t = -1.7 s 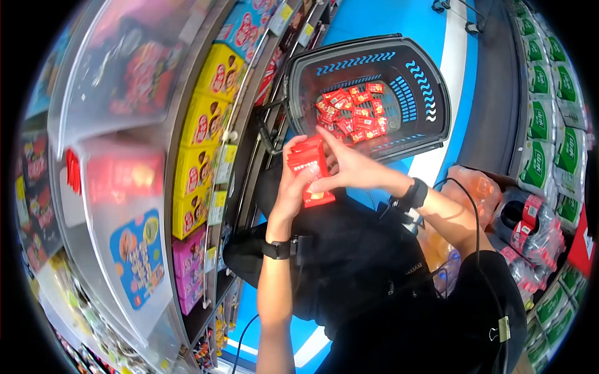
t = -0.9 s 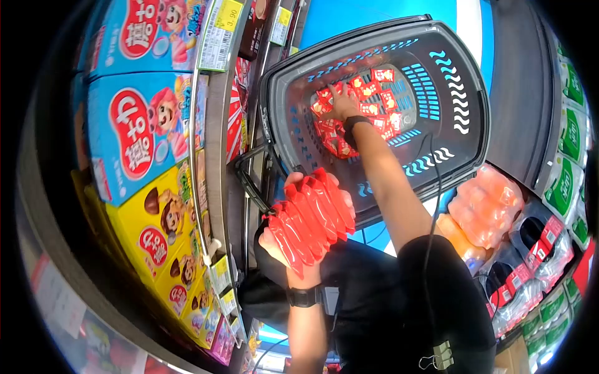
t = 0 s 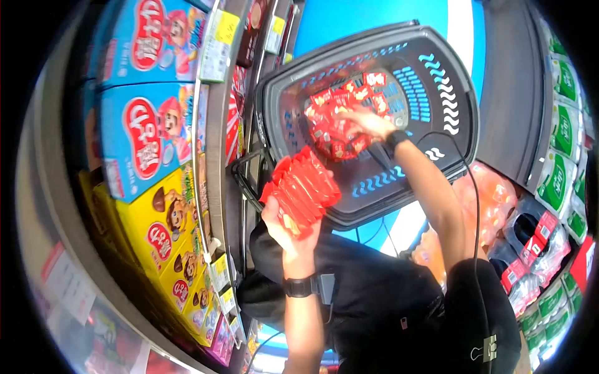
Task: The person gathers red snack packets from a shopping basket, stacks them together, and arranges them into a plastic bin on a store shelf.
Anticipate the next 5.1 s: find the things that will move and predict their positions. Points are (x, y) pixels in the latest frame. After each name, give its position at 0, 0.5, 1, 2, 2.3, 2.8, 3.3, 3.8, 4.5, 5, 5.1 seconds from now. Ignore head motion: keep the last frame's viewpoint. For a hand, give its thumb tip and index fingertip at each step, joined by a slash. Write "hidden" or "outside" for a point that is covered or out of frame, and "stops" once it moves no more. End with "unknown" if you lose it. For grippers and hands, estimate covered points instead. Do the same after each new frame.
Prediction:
stack of red snack packets: (301, 189) (305, 204) (303, 227) (313, 223) (318, 224) (331, 227) (321, 252) (309, 244) (315, 238) (306, 257) (308, 255)
handful of red snack packets: (344, 120) (377, 195) (357, 263) (358, 278) (342, 267) (355, 269) (341, 272) (342, 281) (342, 288) stops
left hand: (266, 196)/(292, 156) (312, 198)/(288, 175) (305, 222)/(287, 200) (297, 224)/(288, 194) (309, 225)/(294, 195) (318, 229)/(321, 194) (299, 253)/(319, 218) (286, 246)/(284, 213) (293, 244)/(292, 205) (290, 243)/(302, 207) (294, 242)/(302, 205)
right hand: (342, 118)/(335, 116) (365, 214)/(357, 181) (345, 281)/(348, 257) (338, 297)/(335, 268) (331, 288)/(327, 263) (339, 294)/(338, 263) (318, 300)/(311, 267) (328, 297)/(329, 271) (328, 303)/(330, 277) (328, 306)/(323, 277) (332, 303)/(331, 279)

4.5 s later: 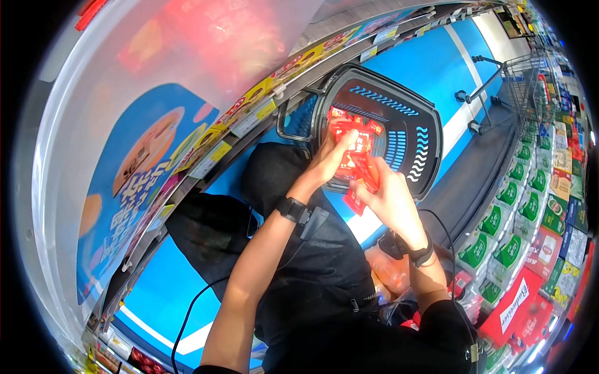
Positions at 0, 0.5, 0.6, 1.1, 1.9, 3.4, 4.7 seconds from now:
handful of red snack packets: (363, 183) (357, 187) (358, 187) (368, 178) (394, 139) (378, 153) hidden
left hand: (351, 129)/(348, 119) (349, 129)/(352, 124) (350, 130)/(353, 124) (341, 121)/(357, 127) (348, 126)/(354, 126) (358, 135)/(348, 115) (353, 134)/(354, 113)
right hand: (357, 183)/(367, 163) (351, 191)/(364, 159) (352, 192)/(366, 166) (361, 180)/(373, 155) (385, 138)/(384, 128) (364, 152)/(376, 141) (360, 148)/(370, 116)

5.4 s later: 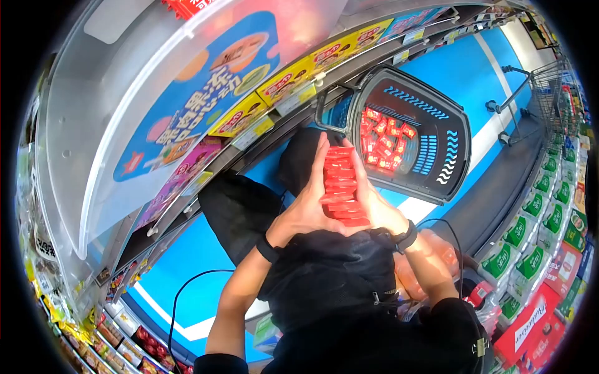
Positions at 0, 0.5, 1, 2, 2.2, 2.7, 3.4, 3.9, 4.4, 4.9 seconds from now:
stack of red snack packets: (342, 185) (330, 197) (332, 197) (329, 201) (330, 200) (332, 200) (333, 200) (331, 193) (332, 195) (336, 295)
left hand: (347, 235)/(323, 135) (319, 195)/(297, 140) (317, 177)/(313, 140) (336, 209)/(306, 152) (332, 204)/(330, 168) (326, 198)/(323, 165) (333, 260)/(316, 163) (335, 234)/(313, 154) (345, 229)/(300, 139) (355, 328)/(270, 190)

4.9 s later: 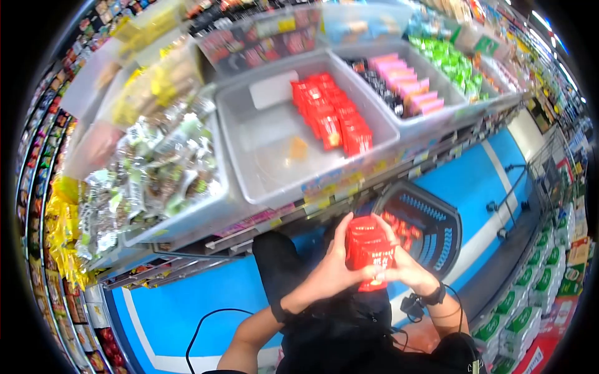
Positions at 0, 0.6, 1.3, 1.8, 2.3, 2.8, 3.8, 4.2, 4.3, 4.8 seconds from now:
stack of red snack packets: (369, 252) (314, 63) (325, 122) (332, 125) (335, 130) (335, 132) (332, 130) (333, 130) (334, 129) (337, 138)
small bunch of red snack packets: hidden hidden hidden hidden hidden hidden hidden hidden (342, 131) (384, 107)
left hand: (376, 269)/(348, 212) (330, 72)/(284, 27) (329, 148)/(309, 74) (339, 155)/(313, 81) (338, 158)/(322, 94) (339, 159)/(325, 100) (326, 149)/(326, 104) (332, 152)/(325, 101) (332, 151)/(325, 101) (337, 165)/(333, 115)
right hand: (376, 276)/(375, 213) (338, 85)/(315, 23) (340, 148)/(317, 73) (351, 156)/(326, 80) (354, 158)/(330, 89) (359, 156)/(334, 101) (336, 147)/(341, 118) (337, 140)/(343, 116) (338, 136)/(345, 115) (384, 82)/(390, 81)

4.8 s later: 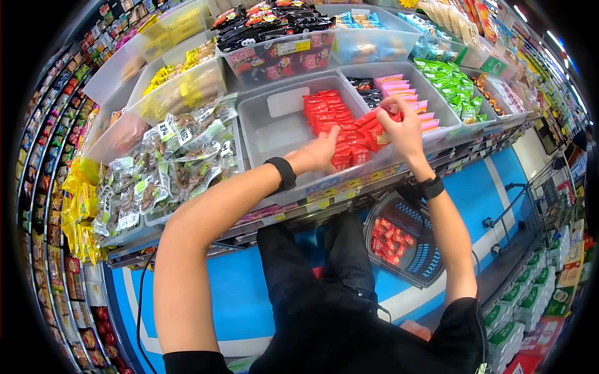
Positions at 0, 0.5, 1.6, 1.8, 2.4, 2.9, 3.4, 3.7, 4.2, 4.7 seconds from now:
small bunch of red snack packets: (377, 129) (382, 132) (390, 135) (387, 136) (386, 136) (385, 135) (386, 135) (389, 133) stops
left hand: (336, 173)/(337, 130) (343, 174)/(320, 167) (345, 164)/(339, 154) (341, 163)/(336, 154) (347, 160)/(351, 156) (349, 162)/(346, 157) (370, 156)/(368, 149) (373, 152)/(376, 146) (372, 159)/(372, 156) (367, 149)/(370, 140)
right hand: (379, 108)/(385, 107) (387, 108)/(386, 110) (397, 111)/(394, 115) (394, 112)/(391, 114) (393, 111)/(390, 114) (393, 112)/(390, 115) (395, 111)/(390, 115) (399, 109)/(394, 114) (400, 110)/(393, 114) (404, 109)/(398, 115)

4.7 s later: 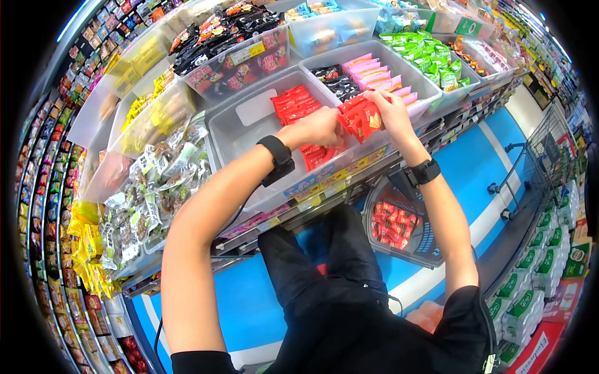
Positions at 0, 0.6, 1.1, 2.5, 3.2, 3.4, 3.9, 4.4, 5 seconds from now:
small bunch of red snack packets: (361, 118) (360, 119) (343, 136) (352, 125) stops
left hand: (340, 141)/(343, 129) (332, 145)/(329, 132) (320, 127)/(319, 120) (313, 162)/(298, 157) (317, 161)/(299, 155) (316, 156)/(308, 154) (318, 158)/(313, 138) (319, 165)/(295, 107) (306, 166)/(290, 130)
right hand: (367, 90)/(363, 98) (367, 92)/(361, 99) (339, 109)/(341, 110) (346, 97)/(346, 106) stops

